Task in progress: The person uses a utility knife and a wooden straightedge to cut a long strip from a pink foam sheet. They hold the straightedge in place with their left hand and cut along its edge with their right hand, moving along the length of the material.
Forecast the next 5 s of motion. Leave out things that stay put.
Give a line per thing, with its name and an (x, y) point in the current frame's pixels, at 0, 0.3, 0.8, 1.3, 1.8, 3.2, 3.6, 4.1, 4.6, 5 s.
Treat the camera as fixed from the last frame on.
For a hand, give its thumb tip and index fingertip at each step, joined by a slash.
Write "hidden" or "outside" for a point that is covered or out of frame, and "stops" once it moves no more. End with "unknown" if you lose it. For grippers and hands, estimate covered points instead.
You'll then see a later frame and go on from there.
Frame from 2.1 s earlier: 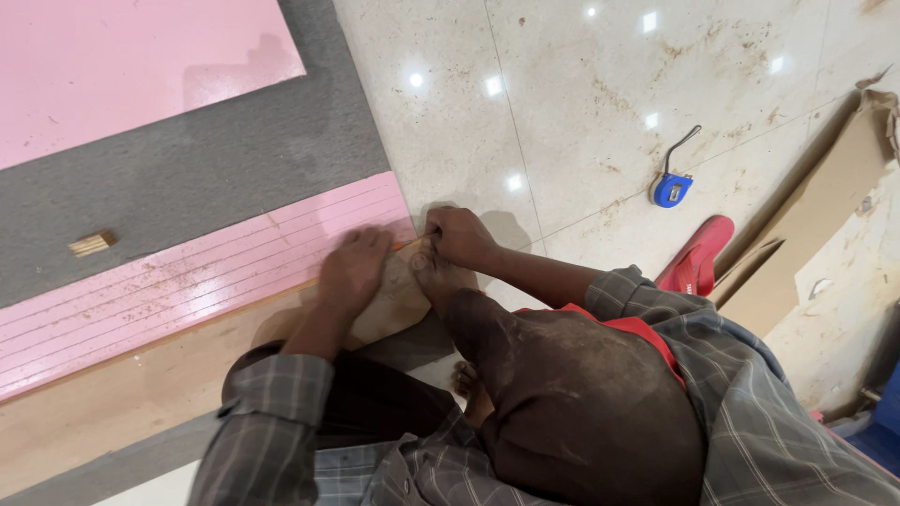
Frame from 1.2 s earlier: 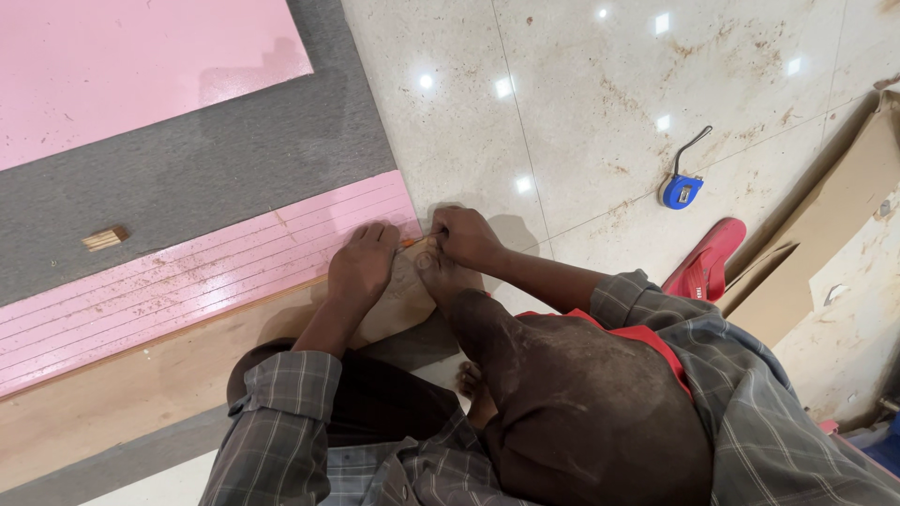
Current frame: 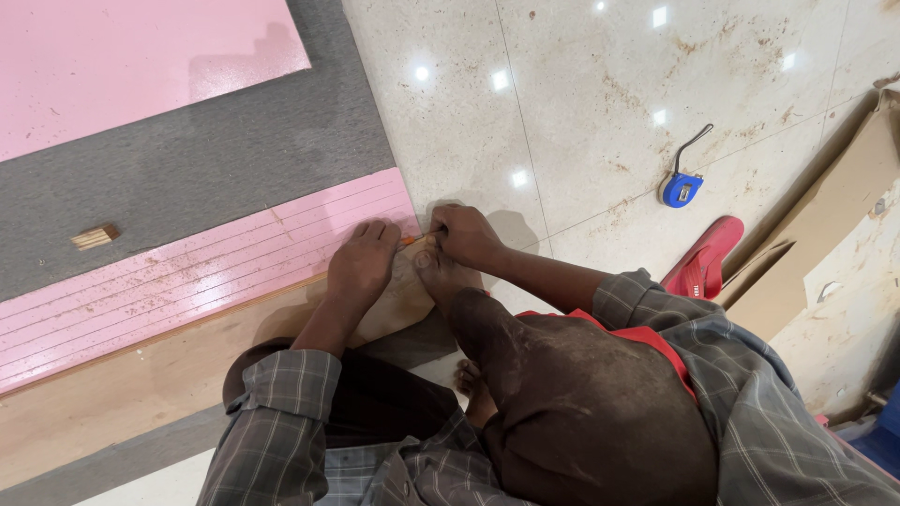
orange utility knife: (408, 240) (409, 240) (390, 249) (404, 240) (411, 237) (404, 242) (414, 239) (360, 259) (401, 241) (395, 244)
left hand: (395, 247)/(393, 239) (388, 254)/(395, 241) (371, 253)/(373, 246) (390, 246)/(386, 241) (390, 248)/(394, 242) (389, 250)/(389, 242) (394, 251)/(396, 243) (339, 269)/(342, 255) (381, 250)/(383, 239) (375, 250)/(377, 239)

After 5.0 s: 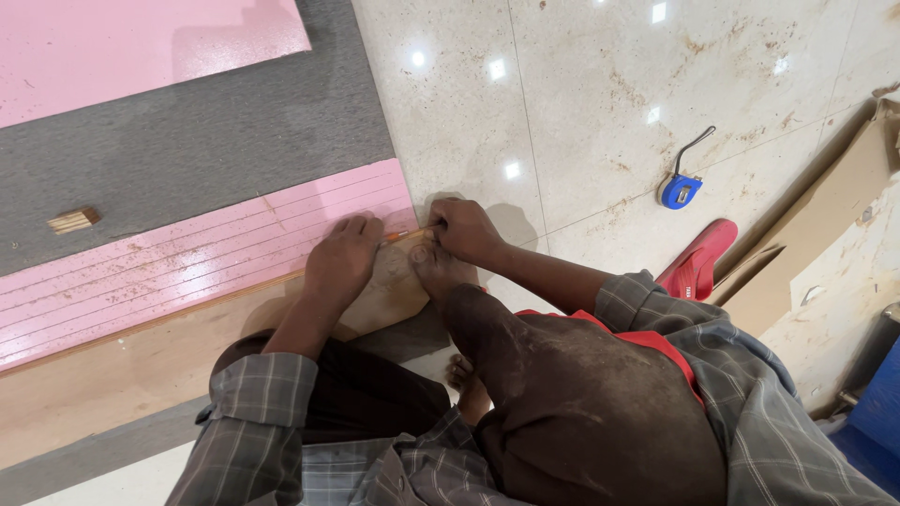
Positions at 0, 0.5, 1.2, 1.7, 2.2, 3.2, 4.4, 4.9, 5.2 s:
orange utility knife: (392, 236) (406, 233) (404, 234) (364, 247) (291, 243) (219, 433) (261, 301) (298, 295) (282, 304)
long wooden straightedge board: (183, 354) (183, 354) (183, 354) (183, 354) (183, 354) (183, 354) (183, 354) (175, 370) (216, 357)
left hand: (371, 242)/(373, 231) (389, 241)/(389, 231) (383, 241)/(387, 229) (343, 259)/(352, 244) (284, 257)/(285, 249) (295, 376)/(247, 372) (234, 362)/(189, 360) (382, 312)/(331, 347) (376, 320)/(333, 360)
right hand: (429, 231)/(437, 227) (431, 230)/(436, 226) (430, 231)/(436, 227) (436, 224)/(436, 221) (425, 224)/(432, 220) (250, 455)/(245, 412) (292, 296)/(282, 287) (316, 283)/(310, 273) (302, 298)/(291, 282)

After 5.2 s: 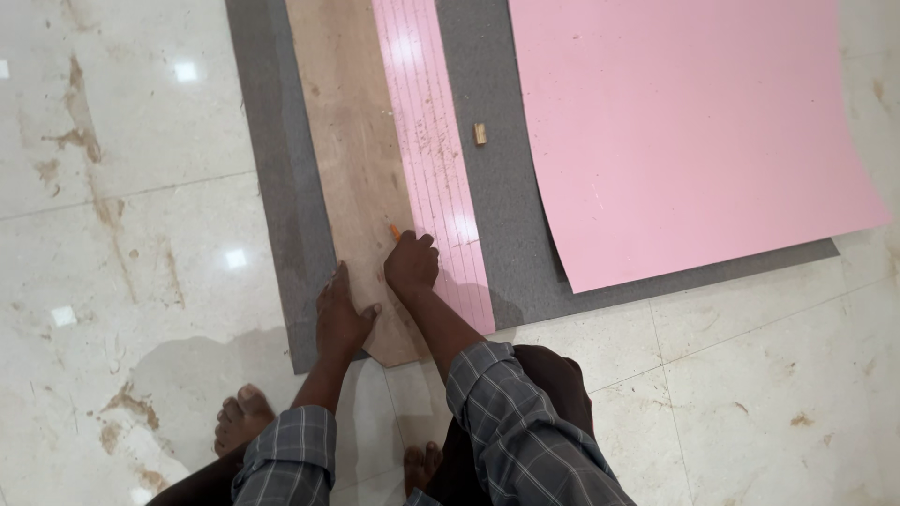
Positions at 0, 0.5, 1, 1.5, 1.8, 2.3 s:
orange utility knife: (395, 233) (395, 236) (484, 152) (467, 164) (433, 291) (436, 293)
long wooden straightedge board: (354, 169) (350, 194) (344, 196) (352, 226) (356, 236) (356, 242)
small plywood block: (480, 134) (480, 134) (480, 134) (463, 156) (447, 205) (417, 291)
left hand: (380, 309)/(339, 264) (347, 282)/(321, 271) (367, 309)/(306, 273) (371, 302)/(311, 268) stops
right hand: (401, 250)/(411, 244) (398, 250)/(405, 247) (484, 165)/(485, 156) (462, 169)/(467, 167) (424, 297)/(435, 276) (425, 297)/(426, 289)

